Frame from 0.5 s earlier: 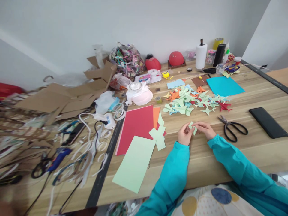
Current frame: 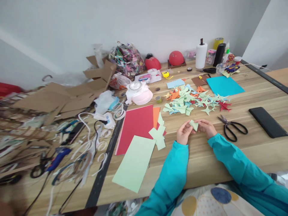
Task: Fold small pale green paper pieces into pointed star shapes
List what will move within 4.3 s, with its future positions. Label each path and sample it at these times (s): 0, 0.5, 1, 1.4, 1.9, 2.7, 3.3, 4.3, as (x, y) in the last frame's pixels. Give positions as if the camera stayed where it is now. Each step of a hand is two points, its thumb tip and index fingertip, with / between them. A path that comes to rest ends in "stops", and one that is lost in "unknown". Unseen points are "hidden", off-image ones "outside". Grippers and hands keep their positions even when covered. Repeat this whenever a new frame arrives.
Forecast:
left hand: (192, 128)/(190, 121) (194, 128)/(191, 125) (193, 129)/(191, 123) (192, 129)/(192, 123) (191, 126)/(191, 124) (192, 128)/(191, 124) stops
right hand: (198, 123)/(195, 123) (198, 123)/(195, 123) (198, 122)/(195, 123) (197, 123)/(195, 123) (196, 127)/(193, 122) stops

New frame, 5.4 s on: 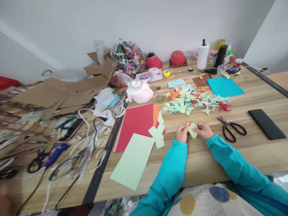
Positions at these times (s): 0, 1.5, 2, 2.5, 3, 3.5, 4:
left hand: (189, 124)/(192, 124) (190, 125)/(192, 124) (191, 125)/(192, 124) (192, 126)/(191, 125) (193, 127)/(191, 124) (194, 128)/(193, 126) (197, 131)/(196, 126)

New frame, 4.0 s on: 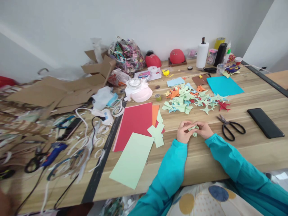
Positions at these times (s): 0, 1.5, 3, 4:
left hand: (196, 130)/(195, 125) (196, 131)/(195, 130) (194, 129)/(191, 132) (191, 128)/(195, 128)

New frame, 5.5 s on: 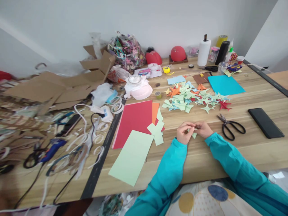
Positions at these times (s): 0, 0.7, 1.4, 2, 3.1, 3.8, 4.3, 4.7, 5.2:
small pale green folded paper: (194, 133) (194, 129) (193, 125) (191, 125) (190, 125) (191, 125) (190, 126) stops
left hand: (194, 129)/(195, 130) (192, 126)/(192, 126) (190, 124)/(190, 123) (190, 123)/(189, 123) (190, 124)/(189, 124) (191, 124)/(189, 123) (191, 125)/(190, 124) (193, 125)/(191, 124) (193, 126)/(190, 123)
right hand: (190, 131)/(191, 130) (192, 129)/(193, 127) (197, 120)/(193, 123) (195, 123)/(193, 121) (194, 124)/(193, 122) (196, 122)/(194, 123) (193, 125)/(193, 124) stops

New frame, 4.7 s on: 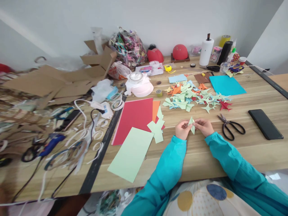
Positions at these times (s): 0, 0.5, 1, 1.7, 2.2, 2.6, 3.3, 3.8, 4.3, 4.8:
small pale green folded paper: (192, 125) (192, 127) (192, 129) (195, 130) (194, 130) stops

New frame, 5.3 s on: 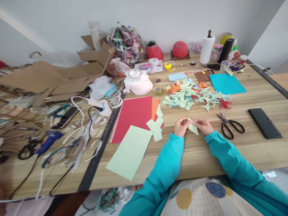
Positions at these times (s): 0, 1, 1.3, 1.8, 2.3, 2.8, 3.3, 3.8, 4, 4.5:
small pale green folded paper: (193, 127) (194, 128) (196, 129) (196, 129) (196, 127) (193, 126) (193, 125) (194, 123) (195, 122) (196, 121)
left hand: (192, 121)/(190, 120) (197, 129)/(193, 122) (199, 132)/(194, 124) (199, 131)/(195, 127) (197, 128)/(193, 129) (193, 123)/(192, 128) (197, 128)/(195, 129) (199, 130)/(197, 130) stops
right hand: (193, 123)/(193, 124) (192, 124)/(195, 129) (192, 125)/(195, 131) (196, 118)/(196, 128) (199, 117)/(197, 128) (193, 124)/(198, 133) (195, 120)/(198, 129) (193, 124)/(195, 130) (194, 123)/(196, 131) (195, 120)/(199, 129)

